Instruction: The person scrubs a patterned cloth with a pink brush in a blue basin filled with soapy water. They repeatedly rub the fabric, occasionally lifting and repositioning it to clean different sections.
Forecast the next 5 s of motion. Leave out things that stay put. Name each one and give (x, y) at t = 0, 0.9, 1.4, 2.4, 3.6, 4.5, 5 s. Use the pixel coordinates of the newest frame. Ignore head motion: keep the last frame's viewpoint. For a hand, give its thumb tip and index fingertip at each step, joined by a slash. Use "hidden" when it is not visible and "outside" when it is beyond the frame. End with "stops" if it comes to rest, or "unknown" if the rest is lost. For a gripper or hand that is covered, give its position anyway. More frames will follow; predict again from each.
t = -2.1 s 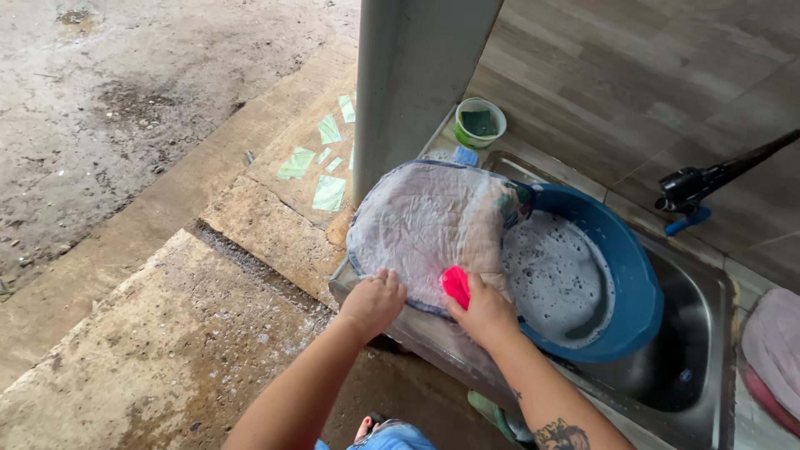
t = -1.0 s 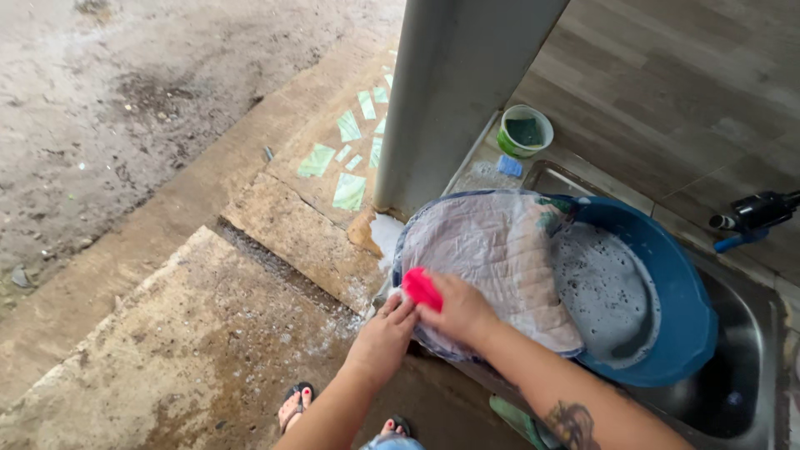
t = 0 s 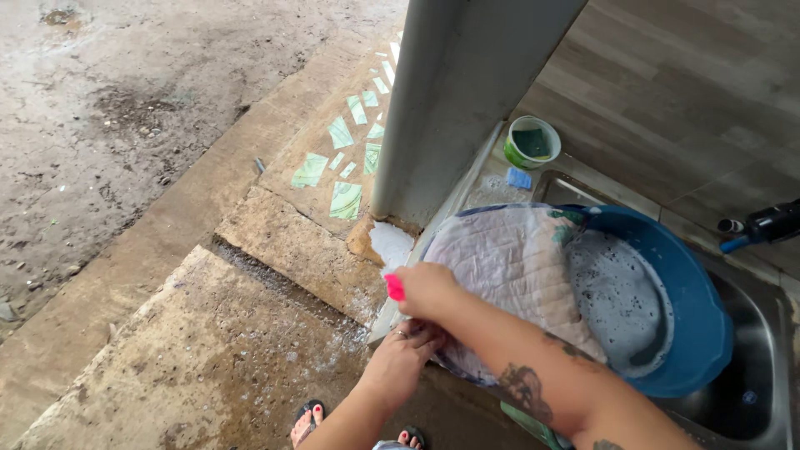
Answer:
patterned quilted cloth with blue trim: (510, 281) (498, 284) (494, 279) (522, 296) (508, 313) (514, 301) (506, 295)
pink scrub brush: (398, 288) (406, 293) (420, 273) (409, 256) (491, 228) (430, 258) (450, 330)
left hand: (417, 359)/(439, 336) (385, 343)/(407, 331) (390, 338)/(417, 319) (407, 353)/(432, 330) (412, 355)/(438, 330) (410, 362)/(432, 328) (399, 366)/(426, 323)
right hand: (410, 298)/(412, 281) (396, 307)/(414, 279) (414, 288)/(430, 262) (409, 267)/(422, 249) (480, 228)/(500, 218) (424, 270)/(441, 243) (444, 346)/(453, 308)

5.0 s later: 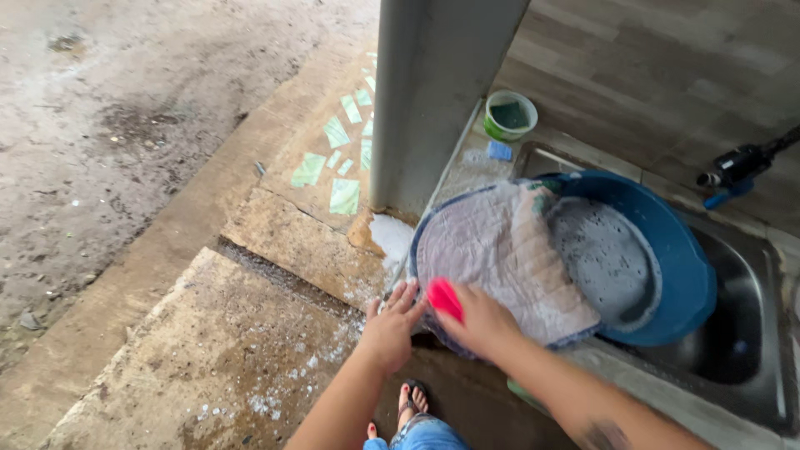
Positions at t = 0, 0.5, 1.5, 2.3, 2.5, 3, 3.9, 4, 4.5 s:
patterned quilted cloth with blue trim: (498, 262) (496, 264) (491, 257) (478, 272) stops
pink scrub brush: (445, 300) (518, 329) (464, 301) (497, 275) (433, 296) (450, 241) (423, 206) (420, 209) (409, 216)
left hand: (398, 339)/(422, 297) (394, 330)/(424, 296) (417, 295)/(385, 292) (400, 313)/(377, 298) (425, 305)/(417, 267) (428, 301)/(420, 278) (427, 302)/(423, 272) (427, 302)/(423, 272) (424, 295)/(425, 272)
right hand: (440, 314)/(446, 279) (502, 341)/(516, 307) (452, 314)/(476, 294) (487, 284)/(511, 270) (435, 311)/(448, 278) (449, 256)/(464, 230) (426, 215)/(442, 198) (417, 222)/(431, 204) (413, 229)/(423, 214)

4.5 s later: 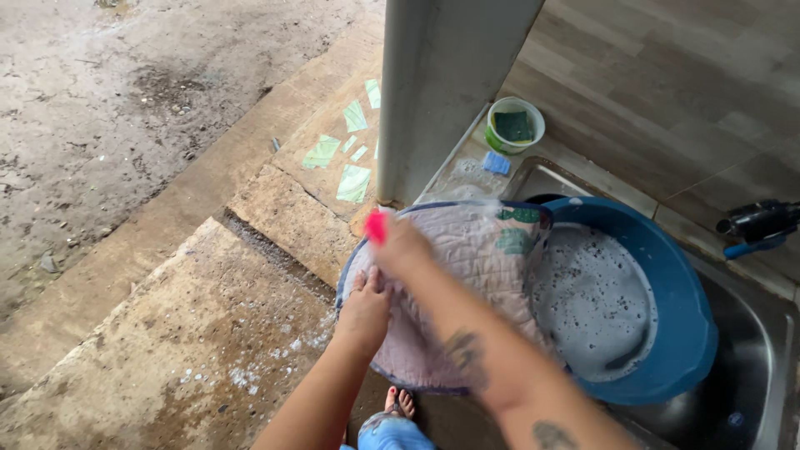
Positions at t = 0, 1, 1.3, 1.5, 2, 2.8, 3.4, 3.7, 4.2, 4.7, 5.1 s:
patterned quilted cloth with blue trim: (446, 290) (451, 289) (441, 291) (455, 288) (449, 288) (431, 273) (439, 276) (443, 284) (432, 290) stops
pink scrub brush: (376, 228) (374, 236) (432, 209) (371, 242) (375, 245) (442, 320) (423, 308) (402, 259) (435, 224) (438, 207) (450, 192)
left hand: (381, 311)/(387, 286) (386, 309)/(390, 282) (387, 313)/(390, 282) (386, 311)/(390, 282) (384, 310)/(385, 281) (373, 304)/(375, 270) (377, 307)/(377, 274) (377, 314)/(380, 278) (378, 321)/(381, 285) stops
right hand: (377, 242)/(393, 226) (371, 242)/(387, 224) (420, 216)/(441, 205) (368, 255)/(386, 231) (375, 252)/(397, 231) (431, 336)/(449, 301) (413, 324)/(433, 289) (394, 272)/(414, 245) (424, 233)/(447, 215) (425, 211)/(446, 207) (437, 208)/(460, 192)

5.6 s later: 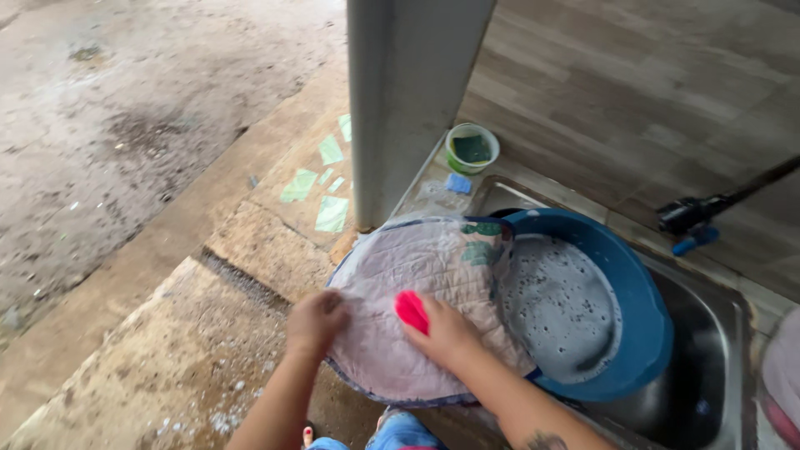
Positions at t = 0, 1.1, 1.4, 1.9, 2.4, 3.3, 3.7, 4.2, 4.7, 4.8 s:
patterned quilted cloth with blue trim: (425, 304) (366, 277) (351, 276) (357, 271) (389, 288) (394, 288) (397, 294) (370, 253) (439, 191) (435, 229)
pink scrub brush: (412, 312) (412, 350) (390, 347) (369, 347) (418, 355) (481, 323) (499, 330) (470, 267) (604, 212) (552, 279)
left hand: (343, 306)/(333, 291) (273, 237)/(273, 239) (247, 249)/(242, 251) (253, 247)/(241, 247) (346, 288)/(344, 251) (357, 350)/(375, 319) (327, 372)/(343, 316) (294, 267)/(288, 252) (343, 157)/(365, 146) (341, 234)/(348, 212)
right hand: (404, 326)/(418, 291) (410, 331)/(415, 335) (389, 328)/(391, 334) (360, 326)/(368, 333) (407, 334)/(426, 339) (476, 302)/(479, 317) (496, 307)/(494, 322) (487, 243)/(457, 248) (649, 201)/(593, 173) (581, 264)/(550, 244)

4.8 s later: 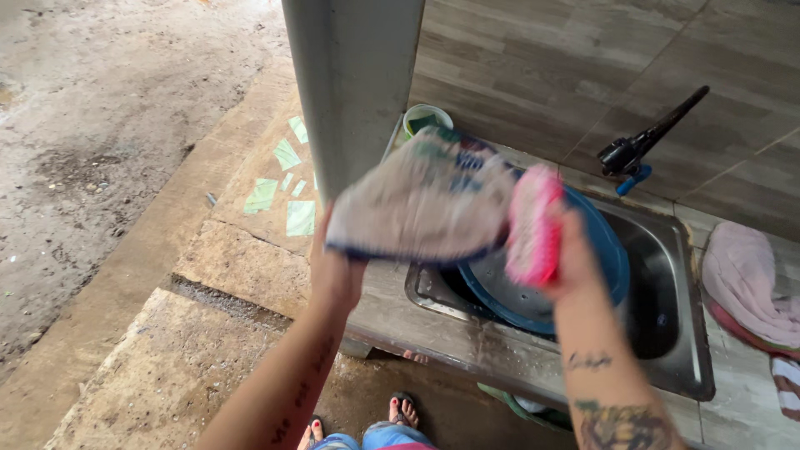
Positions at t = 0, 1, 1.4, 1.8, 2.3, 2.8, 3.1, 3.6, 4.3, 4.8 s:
patterned quilted cloth with blue trim: (425, 202) (408, 268) (398, 266) (400, 272) (406, 251) (400, 264) (401, 261) stops
pink scrub brush: (534, 226) (474, 275) (473, 265) (472, 273) (532, 290) (446, 244) (400, 237) (500, 251) (519, 238) (519, 238)
blue soap bar: (419, 160) (419, 160) (419, 160) (419, 160) (419, 160) (419, 160) (419, 160) (419, 160) (384, 166) (394, 183)
left hand: (339, 223)/(340, 203) (372, 230)/(346, 239) (341, 233)/(324, 238) (385, 241)/(361, 208) (417, 268)/(395, 209) (422, 286)/(376, 226) (424, 290)/(378, 232) (422, 281)/(386, 228) (420, 280)/(384, 230) (418, 278)/(376, 229)
right hand: (556, 206)/(525, 198) (475, 251)/(463, 259) (473, 241)/(463, 251) (470, 246)/(465, 258) (513, 295)/(542, 275) (442, 250)/(458, 225) (399, 240)/(404, 214) (492, 209)/(505, 196) (388, 180)/(378, 175) (406, 207)/(399, 204)

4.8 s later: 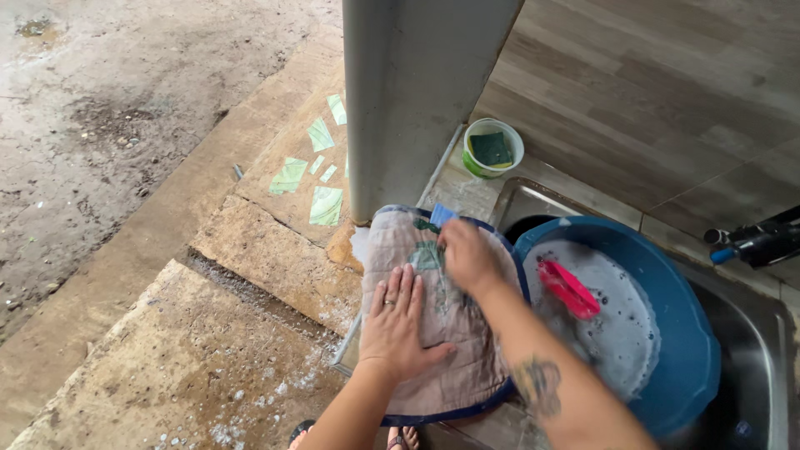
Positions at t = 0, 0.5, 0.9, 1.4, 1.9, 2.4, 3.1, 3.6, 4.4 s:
patterned quilted cloth with blue trim: (438, 315) (441, 318) (439, 316) (436, 318) (427, 317) (424, 307) (428, 311) (409, 315) (414, 304)
left hand: (451, 346)/(412, 274) (454, 348)/(409, 272) (450, 348)/(404, 270) (441, 348)/(396, 269) (403, 320)/(404, 286) (380, 385)/(389, 324) (354, 360)/(342, 293) (325, 304)/(331, 271) (413, 360)/(405, 296)
right hand: (451, 245)/(444, 240) (433, 231)/(430, 215) (438, 276)/(427, 253) (443, 295)/(440, 264) (453, 332)/(452, 307) (452, 352)/(462, 325) (353, 386)/(359, 362) (399, 419)/(396, 384) (430, 247)/(433, 228)

